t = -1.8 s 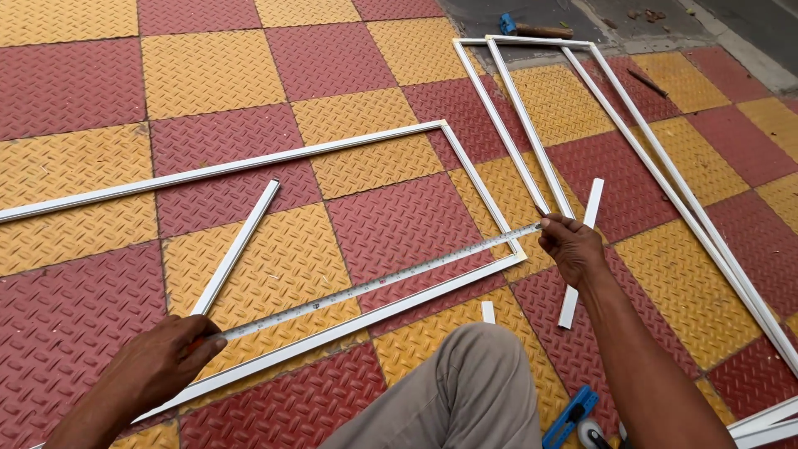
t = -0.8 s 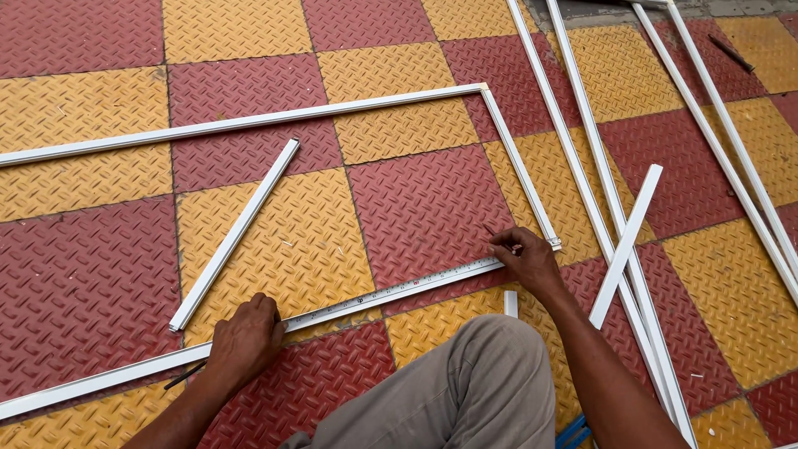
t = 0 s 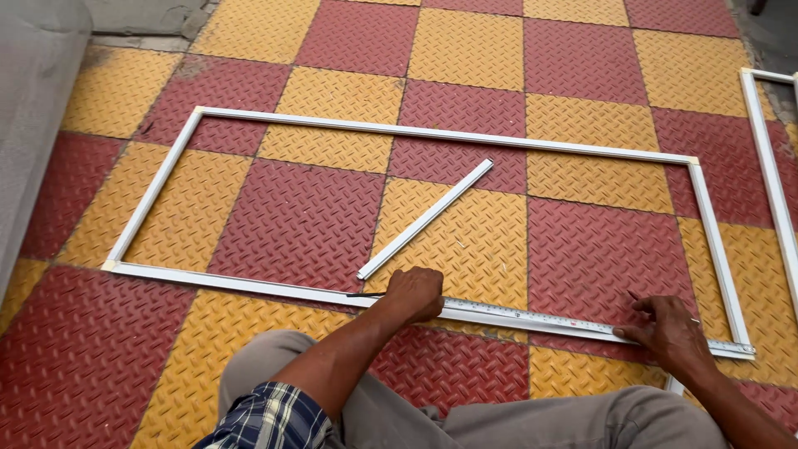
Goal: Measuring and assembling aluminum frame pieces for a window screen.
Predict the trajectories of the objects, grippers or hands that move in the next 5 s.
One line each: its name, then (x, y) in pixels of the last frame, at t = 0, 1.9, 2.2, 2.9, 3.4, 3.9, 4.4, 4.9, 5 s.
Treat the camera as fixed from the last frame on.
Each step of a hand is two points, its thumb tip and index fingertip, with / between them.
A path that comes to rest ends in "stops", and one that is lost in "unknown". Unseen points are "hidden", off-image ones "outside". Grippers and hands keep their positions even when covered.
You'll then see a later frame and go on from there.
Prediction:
steel tape measure: (549, 321) (281, 303) (284, 303) (384, 320) (512, 318) (545, 321) (561, 323) (566, 316) (571, 316)
red pencil: (638, 299) hidden hidden hidden (737, 317) (729, 311) (728, 313) (730, 284) (675, 278)
left hand: (436, 297)/(432, 292) (120, 285)/(128, 274) (122, 289)/(131, 277) (154, 295)/(157, 285) (355, 295)/(346, 291) (389, 303)/(374, 302) (382, 302)/(373, 297) (387, 299)/(378, 295) (388, 297)/(379, 295)

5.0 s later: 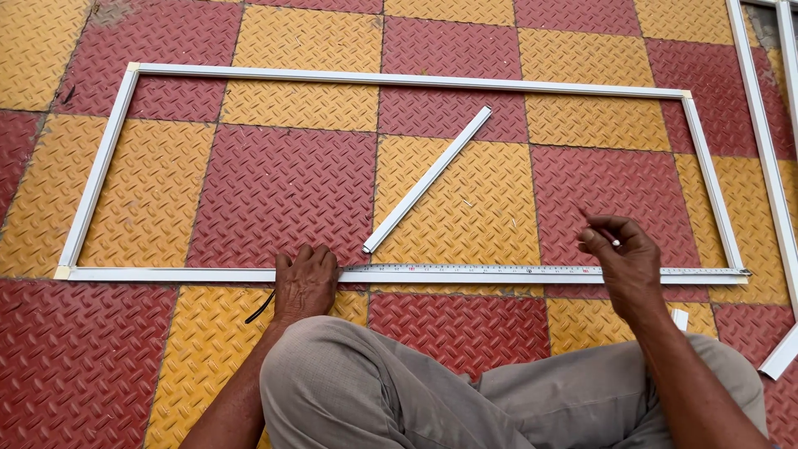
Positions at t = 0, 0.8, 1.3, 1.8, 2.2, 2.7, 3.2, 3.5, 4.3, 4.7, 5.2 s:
steel tape measure: (511, 269) (511, 267) (512, 268) (513, 268) (518, 270) (489, 276) (493, 173) (513, 116) (519, 103) (553, 96) (554, 97)
red pencil: (598, 227) (449, 274) (448, 273) (447, 273) (449, 275) (527, 260) (523, 148) (588, 139) (575, 158) (580, 165) (514, 108)
left hand: (339, 270)/(330, 269) (342, 271)/(331, 270) (343, 270)/(333, 270) (343, 271)/(331, 271) (344, 272)/(333, 272) (344, 267)/(334, 269) (388, 189)/(377, 191) (417, 125)/(405, 131) (428, 95)/(417, 96) (437, 91)/(430, 91) (436, 90)/(430, 93)
right hand: (585, 237)/(587, 224) (446, 274)/(441, 270) (445, 275)/(440, 272) (442, 276)/(439, 273) (447, 274)/(443, 271) (519, 285)/(515, 263) (519, 177)/(516, 159) (550, 158)/(571, 135) (544, 175)/(566, 158) (547, 179)/(569, 161) (500, 126)/(506, 103)

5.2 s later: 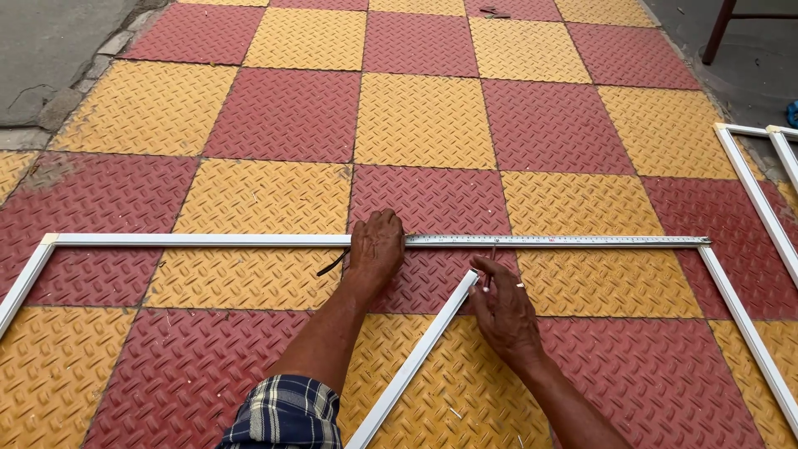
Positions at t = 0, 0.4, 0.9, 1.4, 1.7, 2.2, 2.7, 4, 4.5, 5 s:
steel tape measure: (536, 239) (522, 236) (516, 235) (491, 234) (488, 232) (484, 231) (479, 229) (448, 194) (446, 194) (461, 197)
red pencil: (491, 264) (438, 227) (438, 230) (433, 227) (434, 228) (403, 226) (401, 226) (401, 225) (400, 224) (507, 309)
left hand: (400, 233)/(393, 235) (394, 233)/(390, 231) (383, 233)/(378, 231) (336, 234)/(329, 234) (337, 232)/(328, 231) (335, 231)/(326, 230) (334, 230)/(325, 229) (329, 227)/(320, 228) (329, 226)/(319, 226) (333, 231)/(327, 231)
right hand: (476, 287)/(481, 258) (428, 257)/(426, 232) (431, 257)/(428, 233) (424, 253)/(422, 233) (425, 248)/(423, 229) (401, 224)/(398, 222) (398, 225)/(396, 226) (398, 225)/(396, 224) (396, 222)/(394, 222) (516, 312)/(502, 304)

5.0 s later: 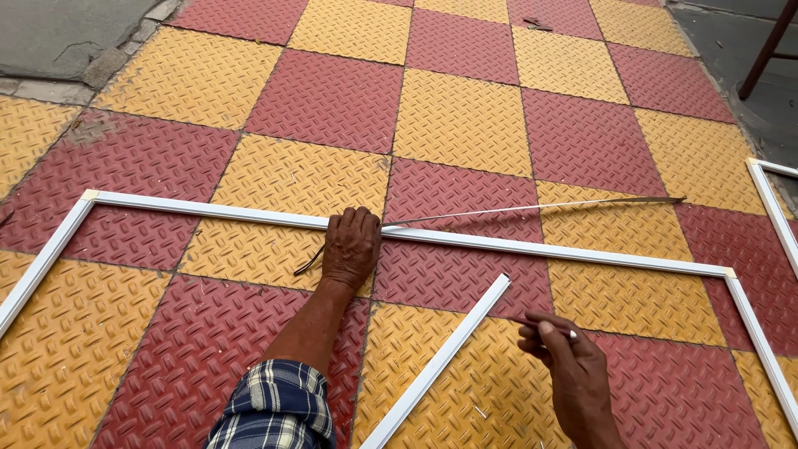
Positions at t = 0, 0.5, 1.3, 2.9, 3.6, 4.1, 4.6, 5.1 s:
steel tape measure: (511, 208) (316, 281) outside hidden hidden hidden hidden hidden
red pencil: (541, 326) outside outside hidden hidden hidden hidden hidden
short white aluminum crossbar: (436, 364) (436, 364) (436, 364) (415, 380) (428, 367) stops
left hand: (379, 225)/(372, 225) (320, 288)/(315, 284) outside (422, 403)/(396, 386) (429, 395)/(419, 382) (440, 404)/(418, 389) (437, 400)/(417, 386) (437, 394)/(418, 388)
right hand: (551, 330)/(536, 320) outside outside outside (462, 378)/(462, 362) (422, 280)/(446, 248) (423, 278)/(442, 252) (436, 262)/(446, 245)

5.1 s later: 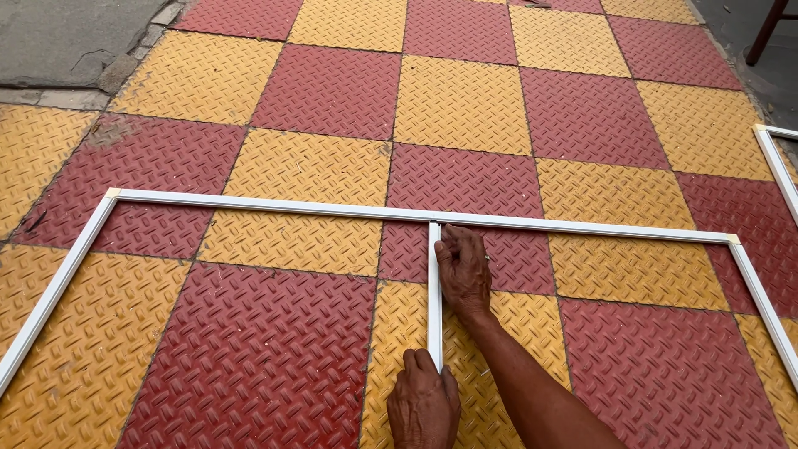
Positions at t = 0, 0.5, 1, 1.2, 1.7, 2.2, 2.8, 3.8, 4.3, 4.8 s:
left hand: (445, 370)/(427, 366) (453, 312)/(425, 286) (437, 315)/(424, 280) (437, 314)/(424, 279) (440, 309)/(425, 278) (446, 297)/(429, 262) (443, 296)/(427, 263) outside outside outside
right hand: (437, 244)/(447, 228) (448, 228)/(447, 210) (444, 225)/(445, 211) (443, 225)/(444, 209) (430, 231)/(445, 214) (429, 232)/(445, 213) (429, 231)/(448, 215) (435, 234)/(450, 217) stops

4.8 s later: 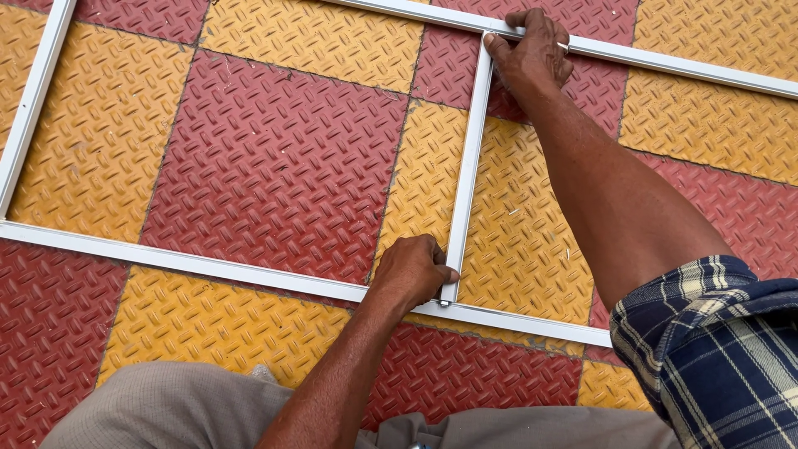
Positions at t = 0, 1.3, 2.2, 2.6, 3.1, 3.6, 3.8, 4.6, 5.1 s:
left hand: (459, 279)/(440, 271) (424, 309)/(433, 290) (458, 275)/(434, 255) (445, 335)/(450, 239) (430, 326)/(460, 255) (429, 321)/(462, 264) (431, 322)/(459, 271) (431, 322)/(448, 276) (469, 280)/(436, 249)

